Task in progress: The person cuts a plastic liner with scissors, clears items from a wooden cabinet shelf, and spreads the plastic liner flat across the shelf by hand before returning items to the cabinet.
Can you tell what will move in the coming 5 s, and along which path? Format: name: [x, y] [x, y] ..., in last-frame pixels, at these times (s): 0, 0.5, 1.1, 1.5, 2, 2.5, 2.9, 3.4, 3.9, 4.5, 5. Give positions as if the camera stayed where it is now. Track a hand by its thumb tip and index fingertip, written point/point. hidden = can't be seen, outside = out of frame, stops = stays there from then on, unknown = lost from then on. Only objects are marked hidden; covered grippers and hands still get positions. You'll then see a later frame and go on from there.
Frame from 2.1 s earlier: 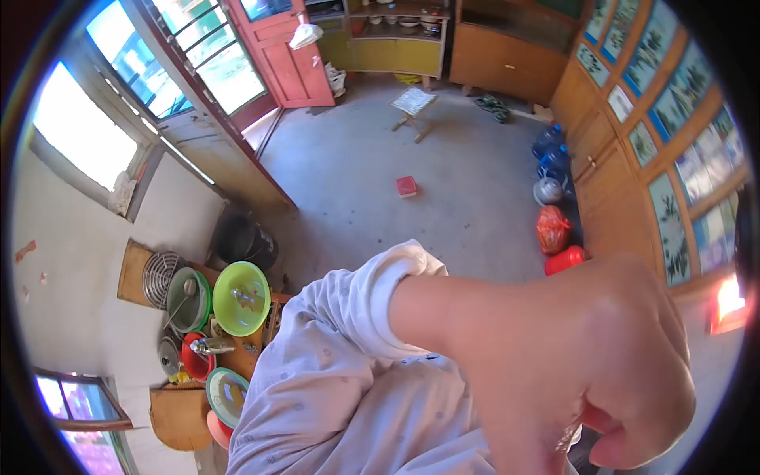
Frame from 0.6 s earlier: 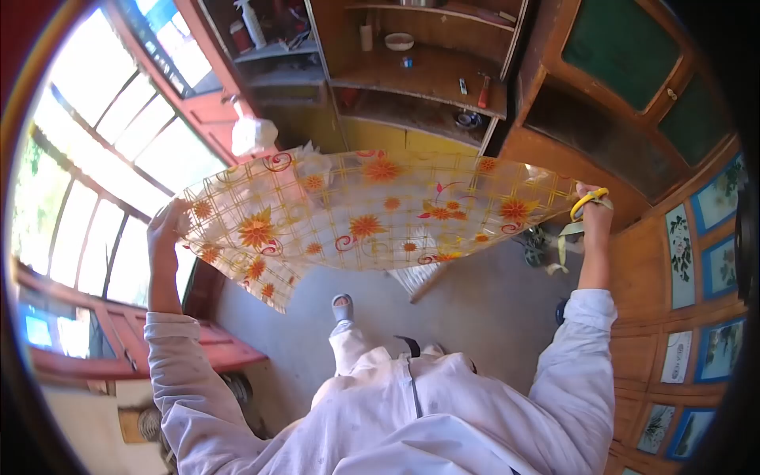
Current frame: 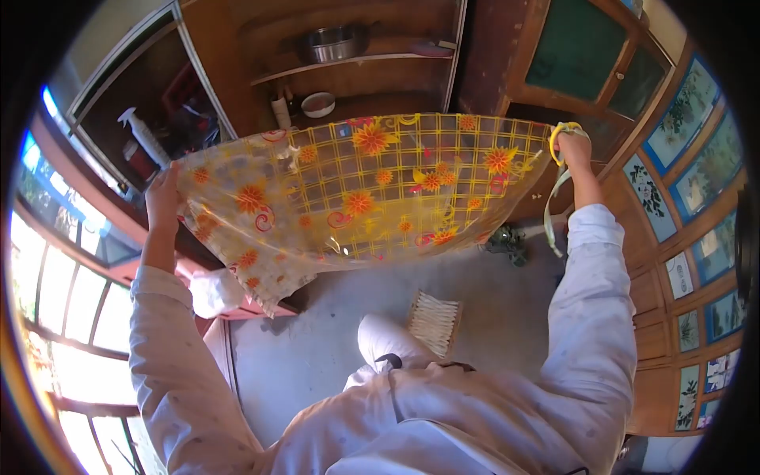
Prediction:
floral plastic liner: [362, 196] [350, 148] [354, 156] [346, 163] [341, 186] stops
yellow-handled scissors: [562, 139] [490, 94] [473, 80] [467, 98] [457, 131] [380, 142] [343, 160] [215, 184] hidden hidden hidden
purple round disc: [430, 50] [430, 50] [430, 50] [428, 67] [416, 126] [416, 126] [416, 126] [416, 126] [416, 126] [416, 126] [411, 120]
dark rectangular sanding block: [444, 44] [444, 44] [444, 44] [456, 68] [440, 140] [440, 140] [440, 140] hidden hidden [441, 135] [428, 131]
left hand: [176, 164]/[180, 170] [224, 118]/[215, 106] [230, 110]/[226, 109] [237, 99]/[234, 100] [249, 104]/[246, 103] [336, 134]/[345, 140] [331, 147]/[337, 147] [202, 175]/[207, 177] [179, 162]/[178, 161] [259, 151]/[256, 146] [411, 124]/[406, 108]
right hand: [554, 132]/[556, 137] [479, 85]/[479, 87] [460, 72]/[461, 70] [456, 88]/[456, 85] [447, 119]/[449, 118] [381, 144]/[381, 142] [347, 156]/[333, 148] [328, 157]/[318, 158] [355, 169]/[350, 169] [429, 128]/[443, 131] [427, 122]/[433, 122]

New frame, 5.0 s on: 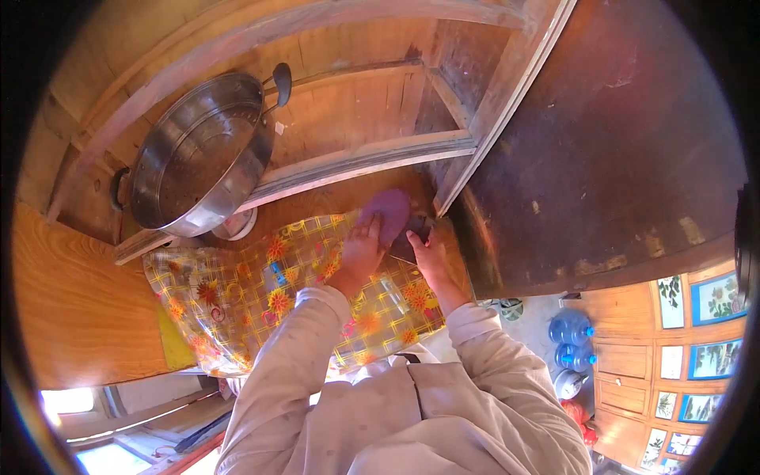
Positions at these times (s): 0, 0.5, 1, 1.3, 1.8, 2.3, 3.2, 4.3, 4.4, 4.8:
purple round disc: [386, 216] [370, 249] [403, 293] [390, 305] [373, 320] [270, 354] [86, 348] hidden hidden hidden
dark rectangular sanding block: [413, 235] [380, 254] [416, 302] [399, 320] [379, 342] [271, 373] [79, 339] hidden hidden hidden
left hand: [384, 246]/[375, 216] [333, 255]/[349, 254] [361, 301]/[377, 301] [338, 327]/[358, 319] [306, 352]/[329, 334] [208, 413]/[215, 383] [83, 364]/[89, 358] [167, 389]/[162, 384] [217, 371]/[211, 363] [271, 359]/[266, 349]
right hand: [412, 234]/[422, 226] [401, 262]/[409, 220] [441, 303]/[434, 281] [447, 322]/[423, 292] [429, 365]/[407, 346] [309, 357]/[297, 350] [272, 359]/[274, 346] [322, 311]/[319, 306] [316, 291]/[313, 287] [244, 217]/[248, 220]

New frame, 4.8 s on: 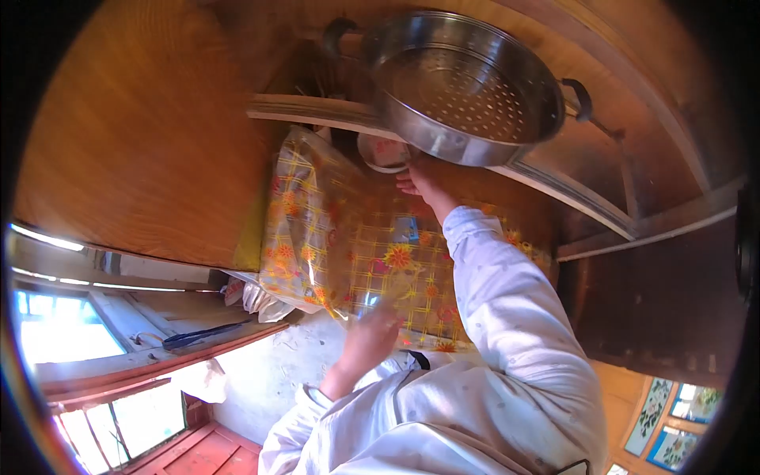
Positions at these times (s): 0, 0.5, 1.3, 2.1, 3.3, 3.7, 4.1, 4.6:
floral plastic liner: [392, 255] [392, 255] [442, 271] [432, 282] [399, 255] [416, 259] [402, 259] [411, 274]
left hand: [394, 327]/[394, 314] [385, 301]/[386, 296] [478, 204]/[473, 199] [508, 183]/[509, 176] [513, 271]/[525, 257] [307, 296]/[265, 287] [247, 292]/[248, 289] [279, 354]/[283, 347]
right hand: [410, 160]/[405, 164] [503, 225]/[498, 221] [545, 335]/[548, 337] [542, 374]/[543, 374] [524, 363]/[516, 372] [520, 349]/[520, 354] [454, 359]/[459, 359] [400, 300]/[415, 284]

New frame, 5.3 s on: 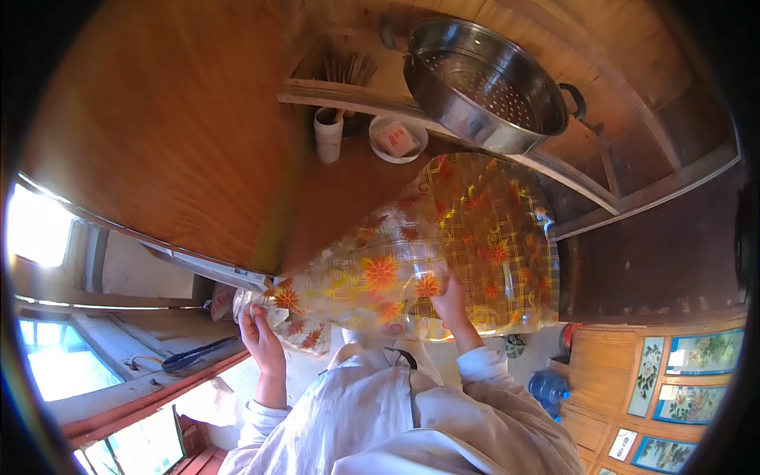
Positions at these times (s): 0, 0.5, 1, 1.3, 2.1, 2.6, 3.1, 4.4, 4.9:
floral plastic liner: [427, 255] [428, 255] [419, 251] [408, 264] [412, 270] [418, 255] [428, 265] [392, 268] [392, 268]
white bowl with packet: [398, 137] [398, 137] [397, 138] [393, 140] [159, 329] [132, 184] [123, 184] stops
white cup with utensils: [329, 134] [329, 134] [329, 134] [329, 134] [329, 134] [329, 134] [329, 134] [315, 281] [271, 357]
dark jar of chopsticks: [353, 109] [353, 109] [353, 109] [353, 109] [353, 109] [353, 109] [353, 109] [353, 109] [302, 81]
left hand: [256, 310]/[262, 308] [266, 308]/[272, 308] [292, 327]/[288, 320] [312, 335]/[305, 326] [335, 341]/[328, 318] [326, 344]/[327, 321] [319, 328]/[322, 326] [333, 276]/[304, 259] [286, 343]/[253, 337]
right hand: [430, 279]/[438, 265] [439, 297]/[438, 286] [412, 157]/[407, 156] [402, 155]/[395, 157] [199, 329]/[203, 338] [142, 197]/[146, 198] [273, 286]/[273, 288] [340, 138]/[344, 117] [327, 128]/[339, 103]

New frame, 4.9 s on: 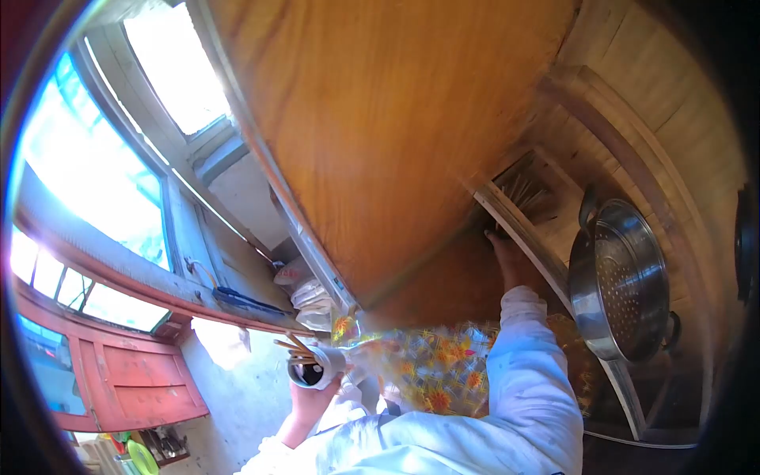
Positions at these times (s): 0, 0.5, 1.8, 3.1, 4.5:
floral plastic liner: [451, 368] [451, 368] [451, 368] [451, 368] [513, 432]
white cup with utensils: [313, 367] [263, 265] [308, 130] [291, 135] hidden
dark jar of chopsticks: [508, 210] [450, 332] [302, 164] [330, 169] hidden
left hand: [342, 376]/[321, 353] [268, 283]/[239, 262] [286, 158]/[272, 140] [284, 175]/[269, 166] [448, 422]/[462, 408]
right hand: [488, 234]/[509, 218] [436, 349]/[464, 319] [268, 184]/[295, 154] [271, 294]/[279, 286] [456, 434]/[458, 407]

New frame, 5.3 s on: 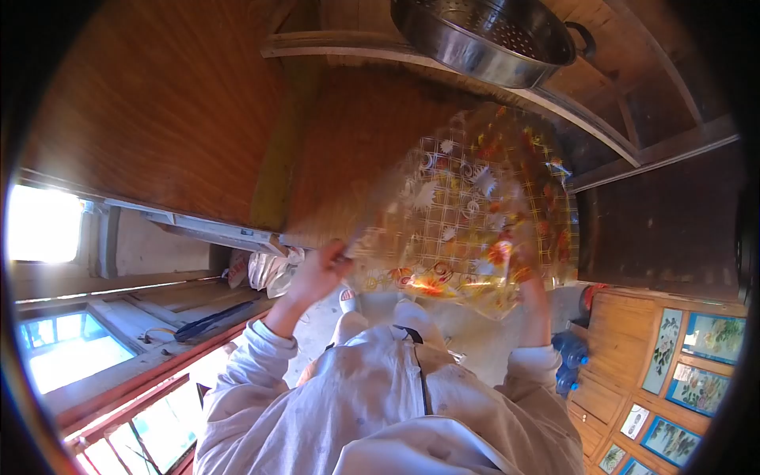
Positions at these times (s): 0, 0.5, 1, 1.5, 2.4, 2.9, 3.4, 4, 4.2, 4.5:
floral plastic liner: [469, 214] [513, 226] [515, 223] [515, 222] [506, 234] [501, 228] [459, 216] [476, 211] [459, 201] [492, 176]
small blue box: hidden [435, 161] [435, 161] [435, 161] [394, 211] [293, 340] hidden hidden hidden hidden
left hand: [354, 264]/[351, 257] [561, 288]/[554, 287] [579, 307]/[570, 297] [500, 215]/[495, 201] [393, 233]/[382, 214] [310, 341]/[281, 328] [303, 283]/[312, 274] [181, 162]/[186, 125] [146, 88]/[156, 21] [324, 258]/[346, 209]
right hand: [525, 249]/[519, 238] [555, 322]/[549, 309] [591, 316]/[582, 301] [565, 289]/[562, 281] [567, 278]/[559, 276] [551, 263]/[548, 254] [306, 235]/[303, 209] [426, 241]/[410, 242] [417, 194]/[389, 195] [407, 123]/[382, 116]

